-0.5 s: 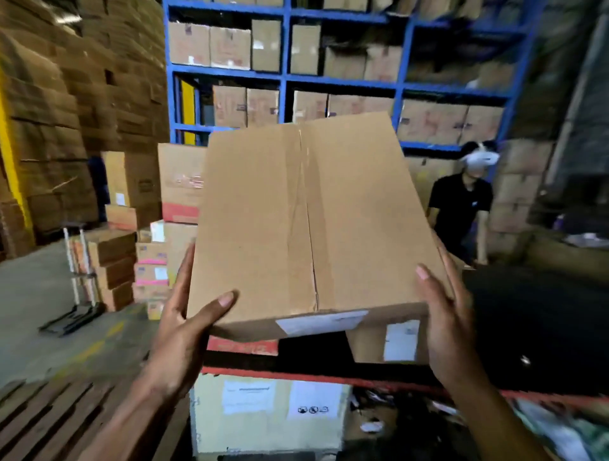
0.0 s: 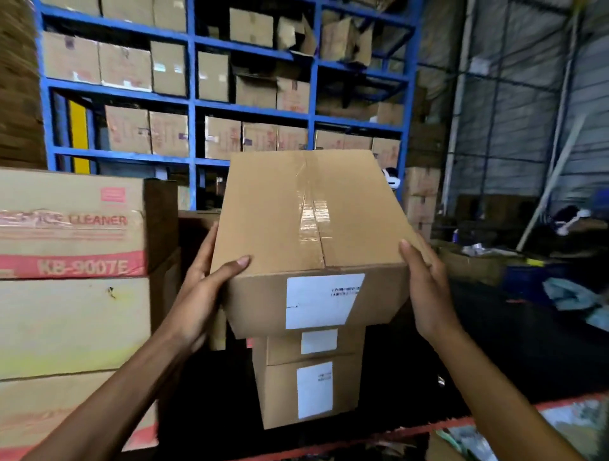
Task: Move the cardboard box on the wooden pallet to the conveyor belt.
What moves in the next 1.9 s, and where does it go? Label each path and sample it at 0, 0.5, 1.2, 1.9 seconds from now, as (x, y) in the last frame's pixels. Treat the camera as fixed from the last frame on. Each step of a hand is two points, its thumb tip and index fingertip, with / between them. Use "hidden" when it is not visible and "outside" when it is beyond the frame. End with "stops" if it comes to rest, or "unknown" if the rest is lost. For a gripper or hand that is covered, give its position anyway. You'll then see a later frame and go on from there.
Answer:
left hand: (254, 262)/(229, 216) (285, 211)/(277, 204) (285, 227)/(286, 220) (264, 327)/(272, 336)
right hand: (402, 239)/(401, 221) (372, 201)/(363, 207) (364, 218)/(356, 221) (368, 308)/(355, 316)

